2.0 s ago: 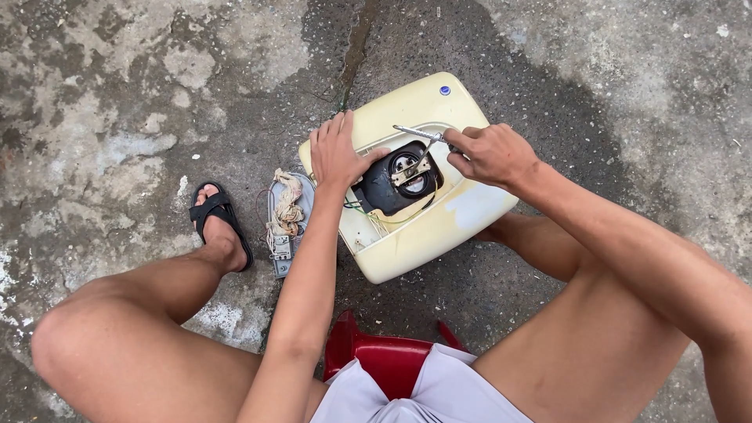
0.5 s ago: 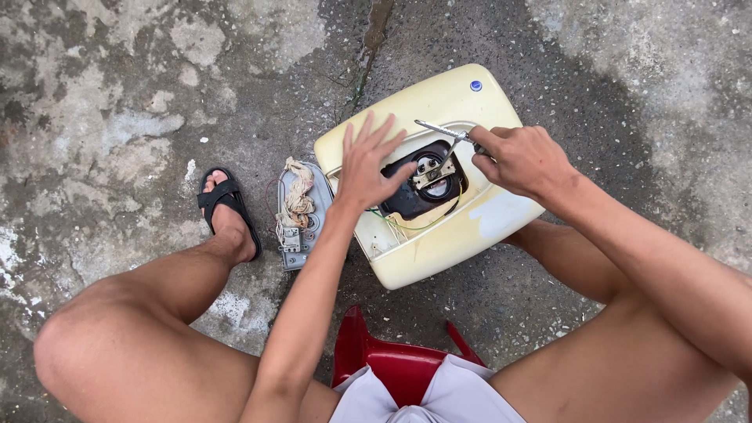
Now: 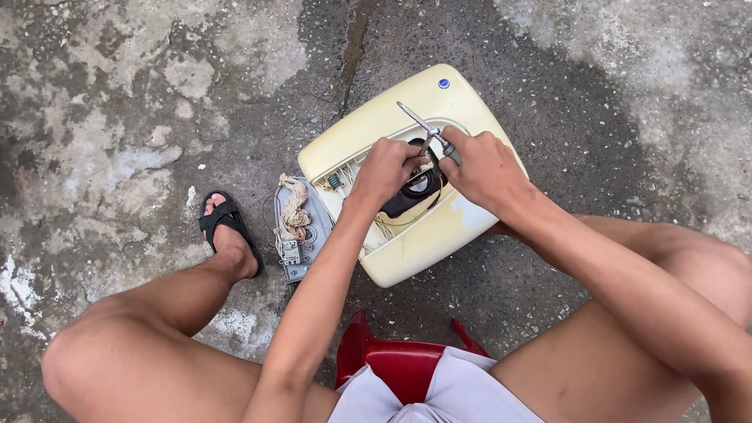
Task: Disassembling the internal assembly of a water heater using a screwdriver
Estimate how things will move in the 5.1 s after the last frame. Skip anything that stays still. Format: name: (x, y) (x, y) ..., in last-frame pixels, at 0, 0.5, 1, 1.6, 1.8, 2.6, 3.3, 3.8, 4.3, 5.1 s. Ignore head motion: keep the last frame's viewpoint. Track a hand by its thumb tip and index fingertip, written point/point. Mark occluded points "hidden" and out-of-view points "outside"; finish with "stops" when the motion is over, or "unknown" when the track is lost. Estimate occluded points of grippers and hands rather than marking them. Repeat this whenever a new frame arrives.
grey-handled screwdriver: (447, 146) (444, 158) (451, 160) (527, 163) (527, 157) (503, 174) (450, 215) (412, 164) (415, 166) (437, 166)
small metal wrench: (427, 143) (425, 151) (423, 135) (411, 126) (410, 134) (410, 147) (408, 148) (407, 146) (404, 158) (419, 154)
left hand: (423, 159)/(429, 159) (422, 164)/(424, 165) (421, 150)/(417, 158) (422, 156)/(413, 139) (422, 149)/(417, 140) (421, 161)/(418, 158) (421, 162)/(418, 160) (409, 163)/(406, 167) (412, 166)/(407, 165) (426, 163)/(422, 171)
right hand: (449, 160)/(450, 150) (449, 169)/(445, 153) (435, 158)/(440, 151) (507, 153)/(500, 158) (512, 148)/(505, 153) (487, 168)/(484, 171) (433, 195)/(427, 209) (400, 147)/(394, 164) (405, 166)/(423, 169) (422, 163)/(432, 183)

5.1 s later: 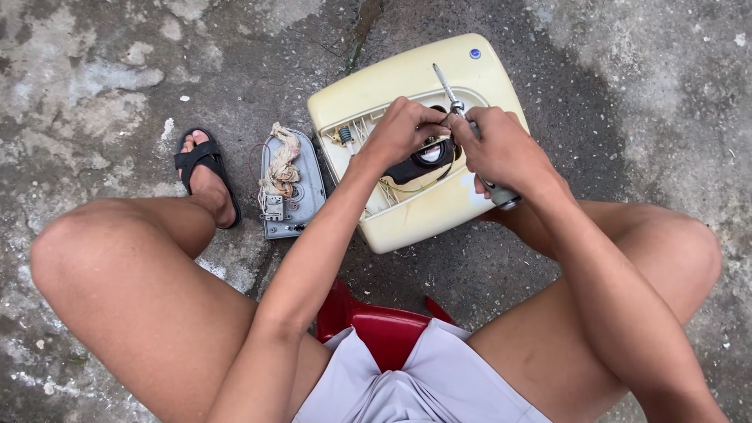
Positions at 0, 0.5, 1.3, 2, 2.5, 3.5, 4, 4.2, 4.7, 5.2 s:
grey-handled screwdriver: (470, 129) (464, 131) (443, 135) (460, 127) (462, 129) (461, 141) stops
small metal wrench: (448, 116) (446, 110) (429, 115) (441, 114) (445, 113) (441, 121) stops
left hand: (448, 129)/(443, 137) (445, 129)/(432, 136) (412, 133)/(427, 144) (446, 128)/(430, 137) (447, 127)/(436, 135) (443, 128)/(426, 137) (444, 130)/(440, 130) (445, 127)/(437, 128) (447, 131)/(424, 137) (442, 132)/(427, 138)
right hand: (457, 123)/(458, 148) (443, 116)/(457, 146) (434, 134)/(440, 138) (441, 118)/(464, 147) (446, 126)/(466, 141) (446, 139)/(471, 159) (448, 144)/(473, 155) (449, 140)/(469, 163) (452, 141)/(471, 162) (442, 139)/(466, 154)

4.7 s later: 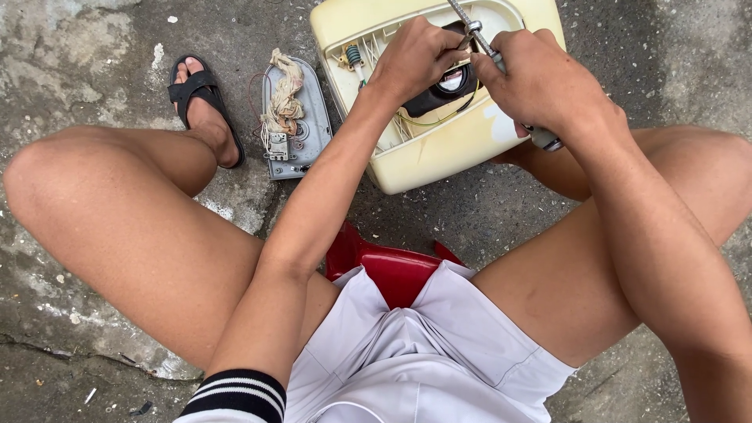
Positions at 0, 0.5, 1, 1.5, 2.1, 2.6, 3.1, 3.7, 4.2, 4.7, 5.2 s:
grey-handled screwdriver: (496, 59) (489, 62) (490, 51) (498, 52) (495, 50) (491, 43) (491, 43) (494, 46) (491, 54) stops
small metal wrench: (466, 39) (464, 41) (457, 46) (468, 46) (465, 47) (458, 44) (458, 47) (464, 50) (462, 58) (470, 31) (467, 33)
cream water heater: (442, 74) (442, 74) (440, 74) (440, 75) (441, 74) (439, 72) (440, 72) (441, 69) (444, 61) stops
left hand: (469, 52)/(443, 60) (464, 54)/(446, 61) (464, 58)/(451, 60) (472, 56)/(457, 59) (468, 54)/(455, 60) (449, 58)/(458, 46) (456, 93)/(455, 42) (471, 90)/(453, 49) (468, 68)/(459, 63) (459, 47)/(466, 56) (459, 51)/(469, 55)
right hand: (478, 57)/(497, 85) (466, 55)/(493, 75) (484, 59)/(509, 46) (505, 70)/(513, 47) (505, 59)/(511, 43) (502, 52)/(508, 37) (504, 49)/(512, 36) (502, 51)/(510, 35) (499, 63)/(508, 46) (491, 31)/(480, 80) (488, 31)/(480, 78)

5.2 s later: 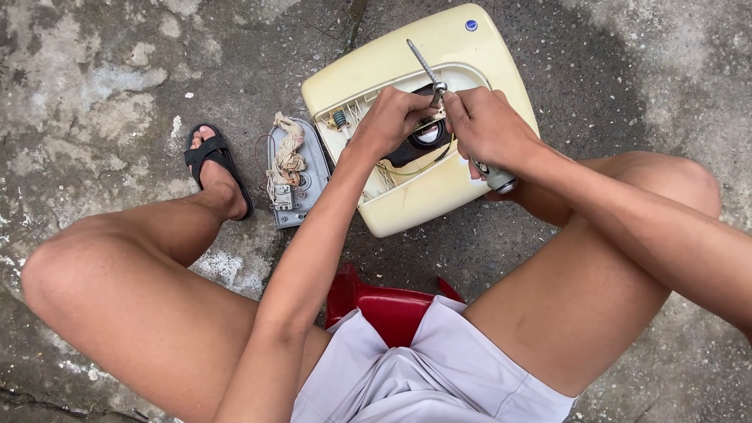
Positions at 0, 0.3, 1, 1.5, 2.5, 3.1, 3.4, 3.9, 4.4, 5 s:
grey-handled screwdriver: (454, 114) (445, 116) (440, 108) (453, 107) (435, 112) (447, 97) (445, 95) (446, 100) (449, 98) (453, 102)
left hand: (433, 111)/(443, 113) (424, 111)/(437, 104) (423, 112)/(433, 100) (429, 106)/(438, 105) (424, 107)/(439, 106) (434, 104)/(419, 116) (435, 102)/(423, 114) (431, 109)/(438, 100) (426, 115)/(430, 98) (434, 114)/(428, 106)
right hand: (450, 98)/(450, 135) (439, 100)/(437, 141) (428, 106)/(443, 122) (444, 94)/(454, 130) (422, 94)/(425, 134) (428, 85)/(446, 110) (430, 84)/(452, 118) (439, 107)/(459, 116) (458, 119)/(470, 110) (464, 114)/(469, 99)

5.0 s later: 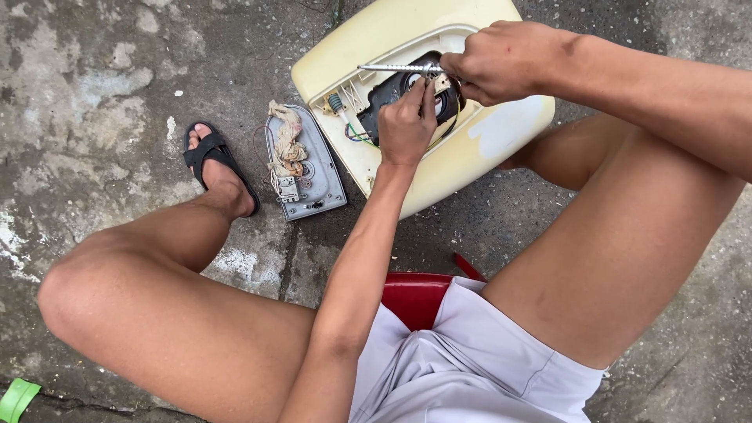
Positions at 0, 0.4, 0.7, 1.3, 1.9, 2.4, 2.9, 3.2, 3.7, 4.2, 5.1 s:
grey-handled screwdriver: (452, 71) (451, 74) (457, 78) (455, 91) (462, 82) (456, 97) (434, 101) (434, 94) (441, 85) (449, 80) (453, 79)
left hand: (433, 86)/(425, 78) (433, 88)/(429, 88) (434, 92)/(430, 98) (428, 96)/(417, 110) (436, 78)/(415, 92) (433, 82)/(424, 96) (414, 86)/(404, 102) (422, 82)/(430, 85) (429, 82)/(423, 96) (427, 87)/(428, 86) (416, 99)/(411, 110)
right hand: (465, 83)/(469, 65) (469, 78)/(468, 64) (474, 82)/(470, 65) (444, 95)/(475, 93) (452, 71)/(473, 96) (448, 72)/(447, 115) (426, 84)/(426, 124) (431, 76)/(424, 113) (448, 95)/(454, 97) (466, 97)/(470, 90) (434, 107)/(457, 83)

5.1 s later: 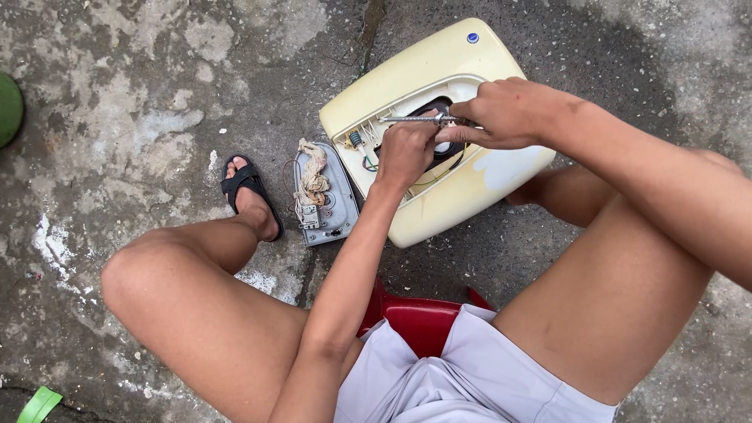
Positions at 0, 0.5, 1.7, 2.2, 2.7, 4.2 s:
small metal wrench: (438, 122) (447, 112) (434, 109) (436, 115) (444, 112) (428, 108)
left hand: (429, 135)/(425, 144) (443, 122)/(447, 124) (441, 121)/(439, 126) (443, 123)/(437, 114) (441, 119)/(446, 119) (436, 119)/(429, 130)
right hand: (443, 140)/(465, 121) (463, 109)/(459, 145) (465, 130)/(459, 114) (455, 107)/(475, 100) (451, 121)/(463, 147) (450, 135)/(459, 142)

